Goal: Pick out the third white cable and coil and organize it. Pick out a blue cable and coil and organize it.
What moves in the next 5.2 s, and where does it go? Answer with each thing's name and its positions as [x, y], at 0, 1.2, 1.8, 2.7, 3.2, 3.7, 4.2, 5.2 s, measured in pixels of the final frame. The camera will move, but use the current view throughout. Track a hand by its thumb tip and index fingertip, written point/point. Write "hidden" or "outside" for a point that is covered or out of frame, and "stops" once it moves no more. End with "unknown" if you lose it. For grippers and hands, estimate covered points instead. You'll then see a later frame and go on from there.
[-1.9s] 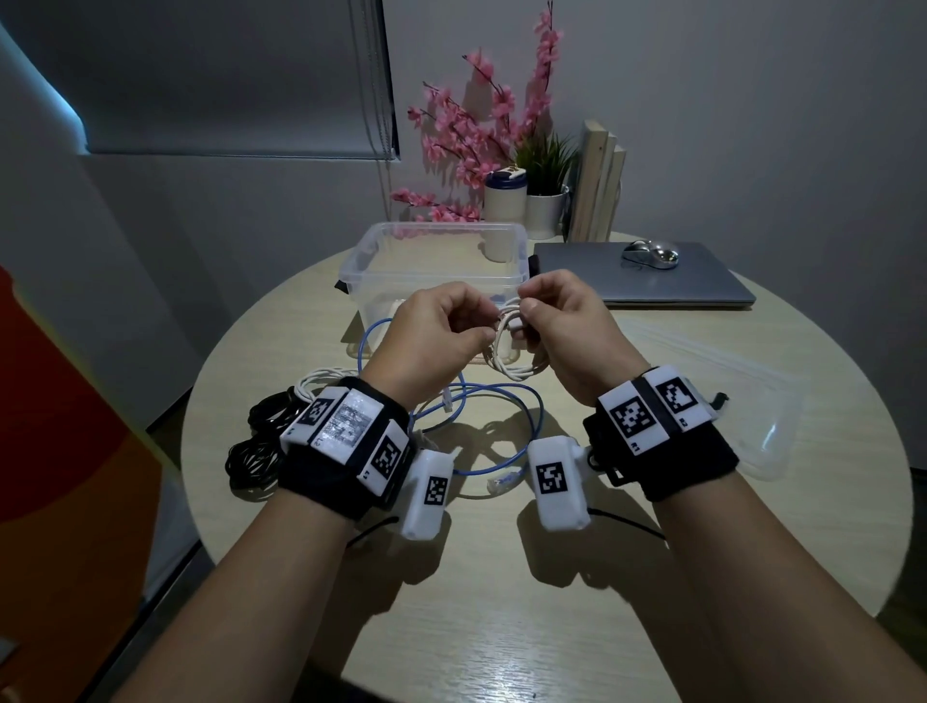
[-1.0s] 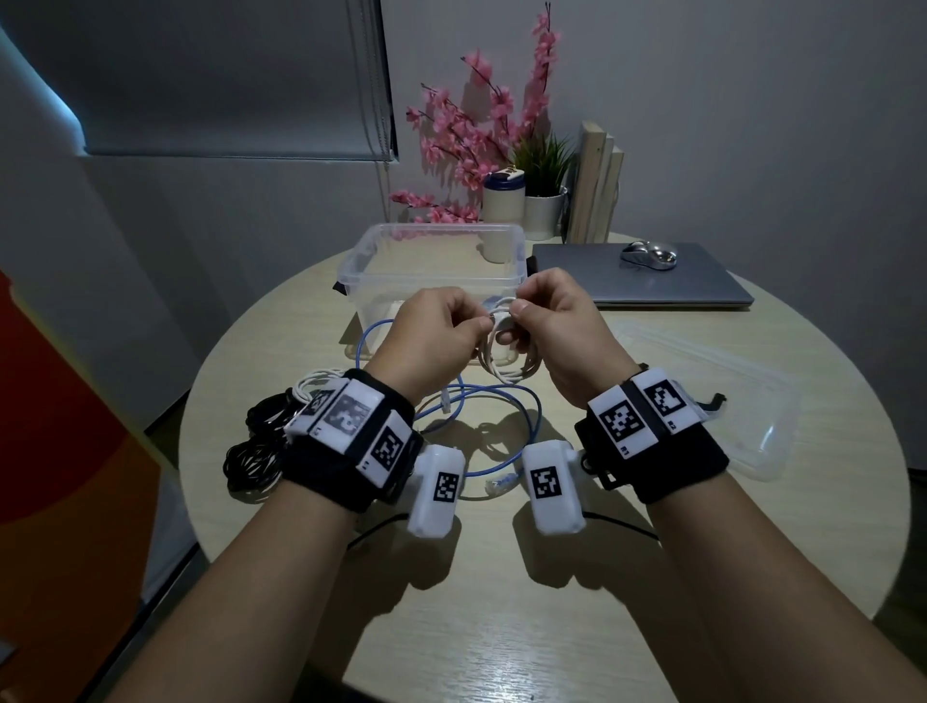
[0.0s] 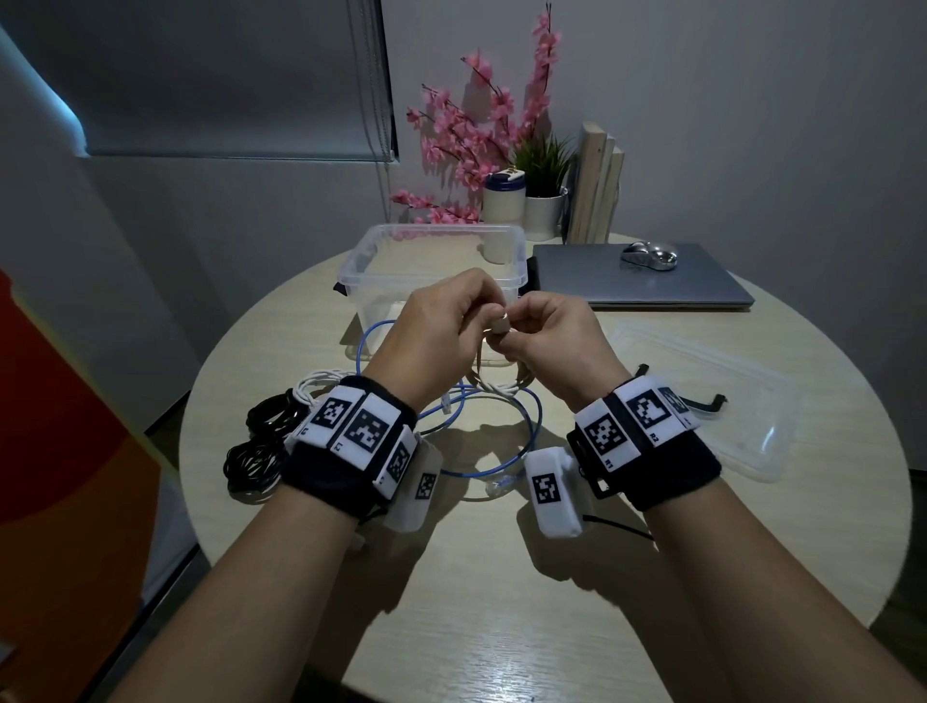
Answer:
white USB cable: [498, 359] [493, 332] [494, 364] [516, 377] [498, 450] [472, 464] stops
blue ethernet cable: [466, 412] [466, 412] [466, 412] [422, 308] [428, 285] [436, 278] [470, 315] [485, 355]
left hand: [493, 306]/[499, 311] [475, 314]/[484, 310] [453, 352]/[452, 363] [370, 237]/[391, 264] [362, 211]/[391, 236] [354, 211]/[386, 234] [419, 266]/[447, 285] [487, 336]/[485, 320]
right hand: [491, 339]/[492, 325] [506, 328]/[495, 302] [505, 346]/[506, 355] [535, 361]/[533, 370] [511, 428]/[514, 428] [533, 371]/[547, 369] [563, 285]/[560, 289] [514, 297]/[505, 305]

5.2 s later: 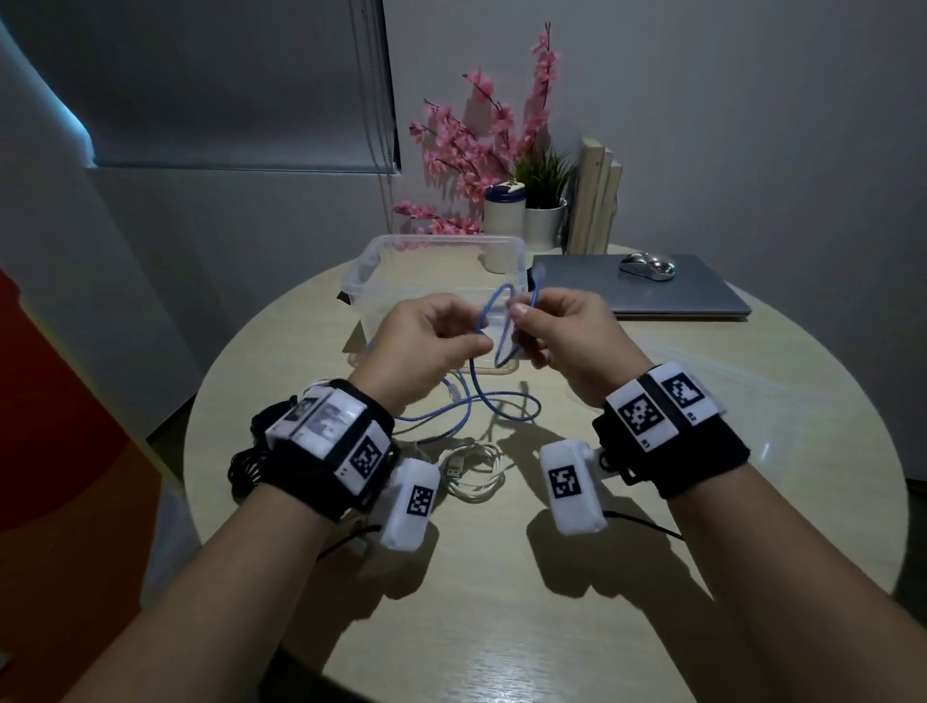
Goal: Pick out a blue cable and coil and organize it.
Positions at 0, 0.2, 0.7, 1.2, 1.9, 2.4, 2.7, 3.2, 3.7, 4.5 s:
blue ethernet cable: [487, 362] [492, 362] [514, 355] [500, 356] [501, 344] [498, 327] [503, 326] [509, 341] [506, 363] [520, 371]
left hand: [488, 344]/[486, 329] [504, 359]/[496, 343] [525, 334]/[519, 335] [458, 300]/[477, 298] [491, 307]/[480, 299] [544, 374]/[548, 395] [513, 370]/[519, 388] [459, 337]/[455, 344] [426, 284]/[431, 279] [484, 309]/[504, 295]
right hand: [514, 306]/[506, 314] [533, 302]/[514, 311] [537, 285]/[533, 318] [528, 297]/[517, 304] [548, 272]/[543, 290] [577, 243]/[563, 262] [578, 233]/[580, 263] [567, 273]/[567, 278] [535, 318]/[527, 328] [529, 306]/[524, 313]

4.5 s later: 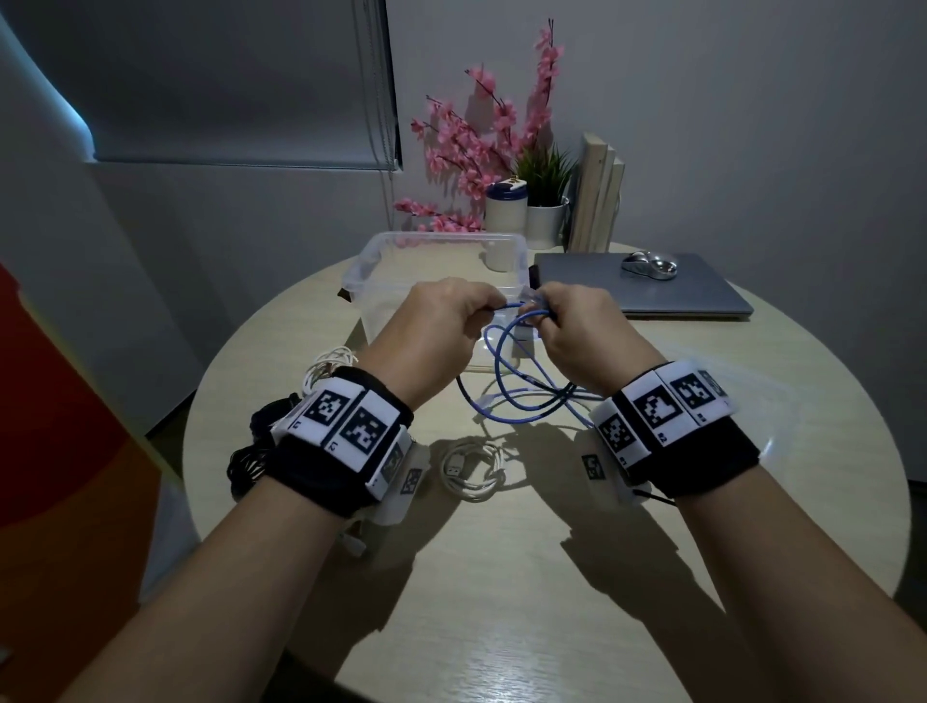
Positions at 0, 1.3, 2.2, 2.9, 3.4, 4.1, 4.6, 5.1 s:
blue ethernet cable: [521, 370] [531, 363] [532, 372] [515, 373] [543, 298] [534, 350] [521, 342] [517, 338]
left hand: [486, 307]/[506, 293] [488, 303]/[514, 297] [501, 276]/[524, 300] [488, 271]/[488, 312] [559, 380]/[550, 371] [483, 325]/[506, 302] [477, 287]/[508, 284] [488, 272]/[517, 248]
right hand: [530, 305]/[526, 311] [568, 301]/[563, 313] [540, 293]/[525, 308] [515, 298]/[504, 320] [587, 221]/[575, 242] [566, 265]/[558, 284] [537, 270]/[526, 287] [536, 268]/[531, 280]

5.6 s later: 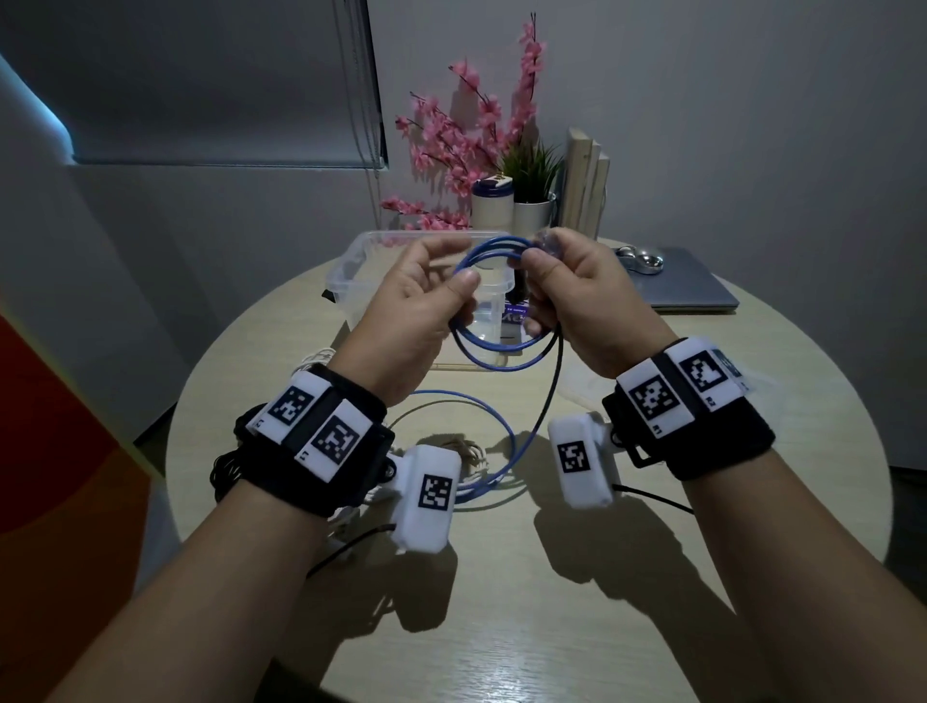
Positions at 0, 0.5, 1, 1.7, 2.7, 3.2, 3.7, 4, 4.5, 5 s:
blue ethernet cable: [504, 330] [505, 333] [525, 304] [527, 319] [547, 326] [527, 317] [527, 316] [525, 309] [526, 331] [513, 324]
left hand: [471, 276]/[481, 250] [504, 295]/[496, 299] [520, 393]/[525, 417] [498, 382]/[505, 389] [475, 326]/[482, 319] [477, 292]/[479, 267] [475, 283]/[489, 266] [473, 290]/[493, 268] [486, 280]/[525, 270] [471, 273]/[503, 272]
right hand: [526, 254]/[516, 261] [531, 252]/[508, 256] [578, 228]/[555, 241] [571, 236]/[581, 262] [573, 242]/[573, 268] [539, 254]/[541, 275] [543, 243]/[546, 262] [554, 247]/[559, 262] [534, 272]/[533, 281] [522, 270]/[516, 286]

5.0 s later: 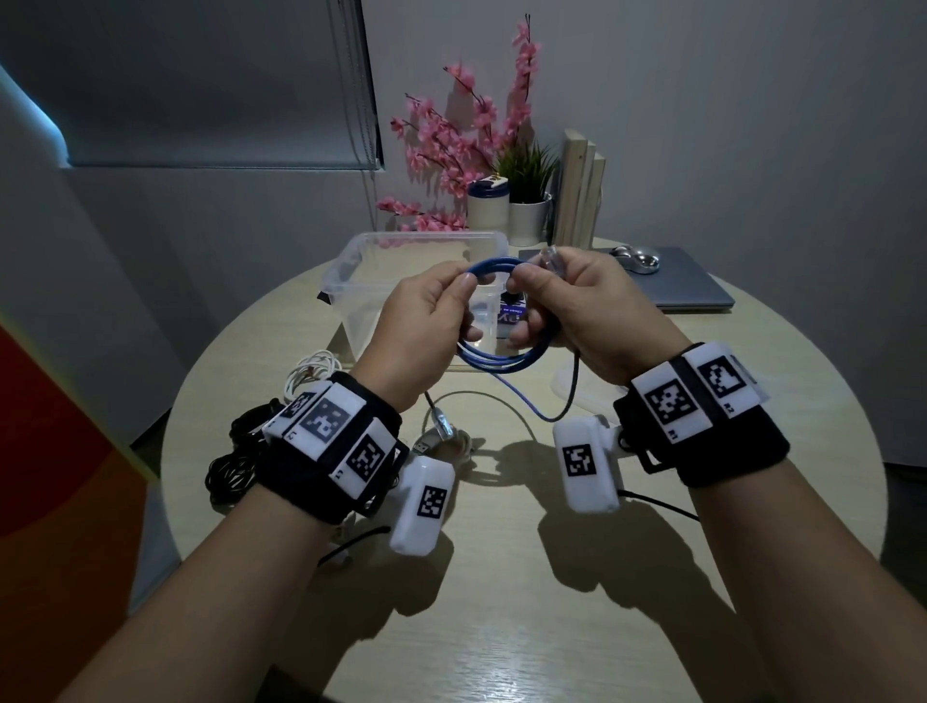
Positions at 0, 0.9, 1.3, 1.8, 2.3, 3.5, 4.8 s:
blue ethernet cable: [507, 325] [541, 245] [511, 296] [512, 305] [504, 314] [516, 353] [514, 304]
left hand: [464, 274]/[497, 272] [527, 342]/[538, 352] [454, 299]/[446, 283] [468, 299]/[496, 281] [460, 267]/[484, 277] [495, 271]/[503, 316] [528, 354]/[496, 301]
right hand: [515, 270]/[509, 286] [602, 179]/[592, 215] [535, 248]/[533, 275] [534, 253]/[542, 266] [532, 274]/[517, 257] [521, 247]/[516, 296] [539, 268]/[526, 274]

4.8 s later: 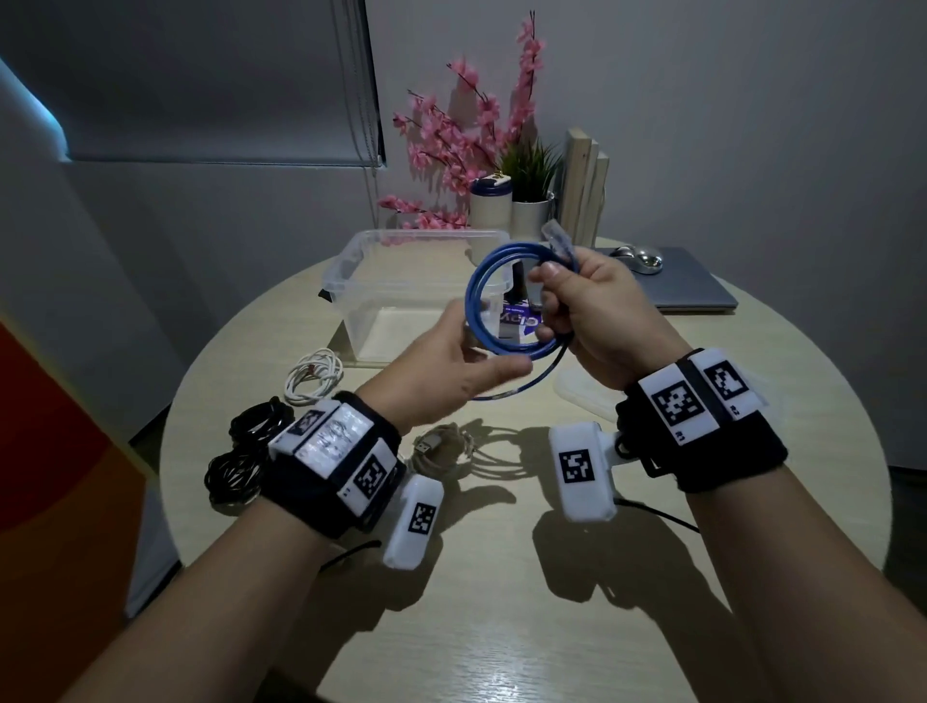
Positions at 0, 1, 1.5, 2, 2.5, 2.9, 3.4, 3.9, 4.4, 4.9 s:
blue ethernet cable: [519, 304] [516, 296] [516, 312] [507, 323] [518, 303] [506, 320] [507, 328] [516, 329] [518, 334] [515, 338]
left hand: [532, 355]/[499, 300] [468, 317]/[489, 309] [467, 297]/[468, 267] [501, 296]/[502, 289] [441, 281]/[436, 270] [452, 290]/[455, 281] [459, 311]/[477, 297] [473, 312]/[482, 285] [481, 321]/[489, 298] [473, 307]/[490, 295]
right hand: [544, 267]/[530, 273] [565, 242]/[537, 264] [554, 264]/[531, 280] [529, 280]/[509, 295] [560, 267]/[536, 274] [539, 275]/[514, 286] [517, 272]/[508, 287] [524, 272]/[517, 274] [524, 277]/[516, 283] [514, 283]/[505, 286]

